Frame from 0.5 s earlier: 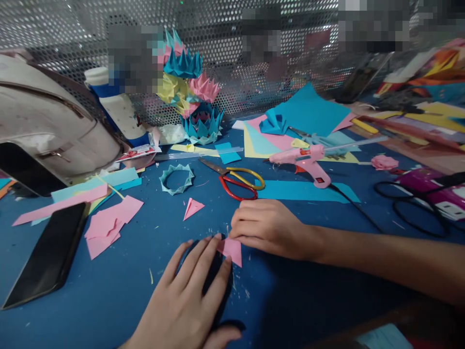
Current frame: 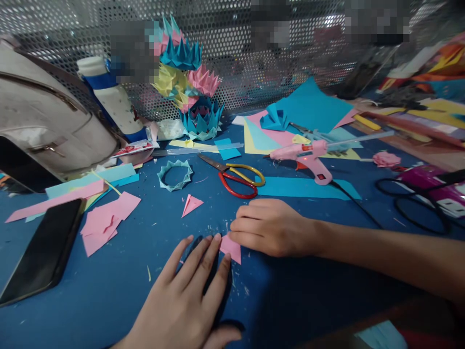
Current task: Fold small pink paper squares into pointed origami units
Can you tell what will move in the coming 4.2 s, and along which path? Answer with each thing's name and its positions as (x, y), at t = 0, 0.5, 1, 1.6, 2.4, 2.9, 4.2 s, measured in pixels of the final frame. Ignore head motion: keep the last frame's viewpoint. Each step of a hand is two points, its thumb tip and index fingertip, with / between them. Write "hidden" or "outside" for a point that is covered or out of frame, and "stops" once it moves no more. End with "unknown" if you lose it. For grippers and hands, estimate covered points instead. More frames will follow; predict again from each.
left hand: (244, 331)/(229, 259) (252, 346)/(230, 262) (249, 335)/(229, 261) (247, 328)/(228, 262) (243, 328)/(230, 260) (244, 331)/(230, 262) (240, 315)/(232, 259)
right hand: (238, 233)/(234, 236) (238, 239)/(238, 239) (238, 239)/(238, 240) (239, 239)/(238, 240) (236, 242)/(234, 240) (243, 240)/(246, 238) (228, 241)/(232, 242)

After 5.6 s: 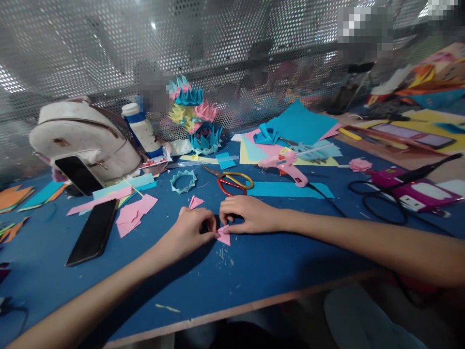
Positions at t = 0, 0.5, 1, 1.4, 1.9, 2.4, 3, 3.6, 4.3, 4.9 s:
small pink origami paper: (224, 235) (222, 226) (215, 212) (190, 187) (192, 198) stops
small pink origami paper: (145, 204) (145, 204) (145, 204) (145, 204) (145, 204) (146, 206) (214, 222) (219, 224) (221, 232) (223, 235)
left hand: (222, 231)/(214, 229) (219, 222)/(209, 233) (209, 207)/(204, 211) (186, 191)/(184, 187) (144, 193)/(141, 192) (151, 196)/(150, 192) (204, 214)/(202, 217) (211, 230)/(216, 227) (225, 256)/(224, 245) (217, 261)/(225, 245)
right hand: (221, 233)/(228, 226) (218, 223)/(226, 223) (219, 207)/(221, 206) (222, 207)/(219, 205) (223, 211)/(218, 210) (223, 213)/(218, 214) (219, 219)/(222, 217) (222, 218)/(227, 221) (223, 228)/(227, 230) (216, 235)/(223, 232)

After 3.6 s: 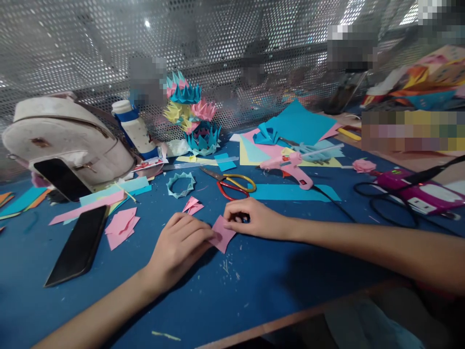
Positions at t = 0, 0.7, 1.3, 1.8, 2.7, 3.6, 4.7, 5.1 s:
small pink origami paper: (222, 234) (224, 242) (223, 242) (223, 240) (223, 241) (227, 243) (227, 246) (225, 242)
left hand: (213, 240)/(219, 237) (230, 272)/(228, 258) (221, 277)/(229, 257) (217, 273)/(230, 256) (212, 267)/(229, 257) (223, 282)/(232, 252) (238, 318)/(247, 267) (232, 316)/(243, 273)
right hand: (225, 226)/(230, 229) (227, 239)/(230, 239) (218, 245)/(225, 242) (215, 243)/(223, 239) (214, 236)/(224, 236) (218, 233)/(224, 236) (216, 236)/(221, 237) (215, 238)/(222, 235)

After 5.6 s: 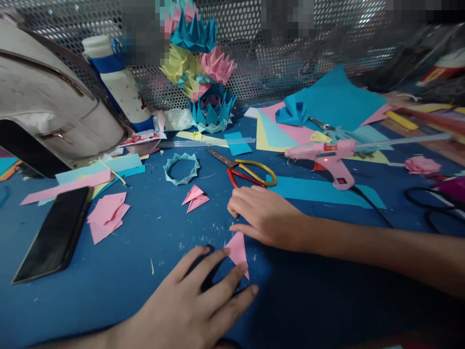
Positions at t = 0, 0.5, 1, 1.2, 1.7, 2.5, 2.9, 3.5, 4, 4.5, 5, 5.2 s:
small pink origami paper: (238, 251) (239, 253) (244, 269) (243, 264) (232, 269) (233, 259) (232, 257) (232, 259) (231, 258) (232, 263) stops
left hand: outside/(257, 290) (240, 336)/(253, 287) (210, 290)/(226, 288) (208, 288)/(224, 287) (211, 292)/(232, 280) (222, 307)/(239, 282) (227, 314)/(245, 276) (227, 310)/(244, 275) (225, 307)/(242, 275) (225, 325)/(244, 290) (226, 330)/(249, 293) (226, 333)/(244, 285)
right hand: (229, 227)/(234, 218) (232, 215)/(229, 219) (235, 263)/(237, 257) (243, 266)/(233, 256) (239, 260)/(242, 270) (240, 259)/(243, 257) (230, 256)/(241, 252) (228, 250)/(238, 249) stops

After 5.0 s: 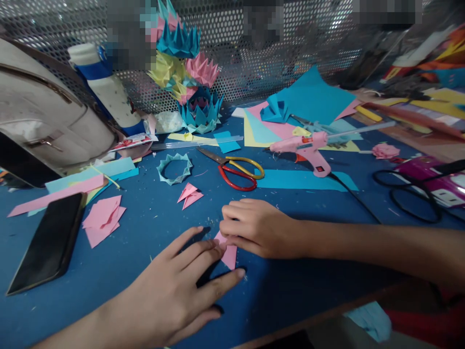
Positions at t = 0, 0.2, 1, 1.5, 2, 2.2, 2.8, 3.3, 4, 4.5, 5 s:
left hand: (225, 308)/(244, 274) (226, 310)/(240, 268) (221, 308)/(241, 277) (224, 293)/(238, 265) (221, 291)/(240, 267) (221, 292)/(238, 266) (215, 269)/(225, 256) (219, 268)/(229, 260) (209, 315)/(221, 276) (210, 323)/(229, 274) (208, 332)/(230, 264)
right hand: (223, 239)/(230, 237) (223, 240)/(231, 237) (223, 241)/(231, 237) (223, 240)/(232, 237) (242, 257)/(237, 247) (248, 255)/(240, 246) (246, 271)/(241, 255) stops

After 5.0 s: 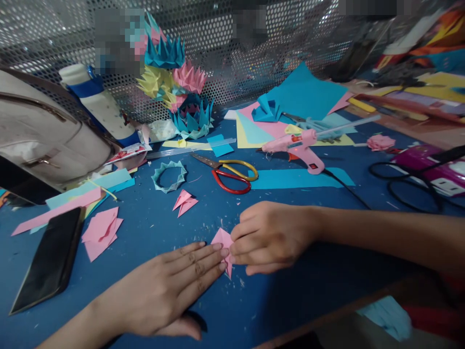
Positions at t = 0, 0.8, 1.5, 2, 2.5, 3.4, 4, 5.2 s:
left hand: (205, 343)/(226, 270) (200, 341)/(223, 272) outside/(227, 271) outside/(228, 272) outside/(229, 271) outside/(227, 266) (209, 348)/(229, 267) outside/(231, 273)

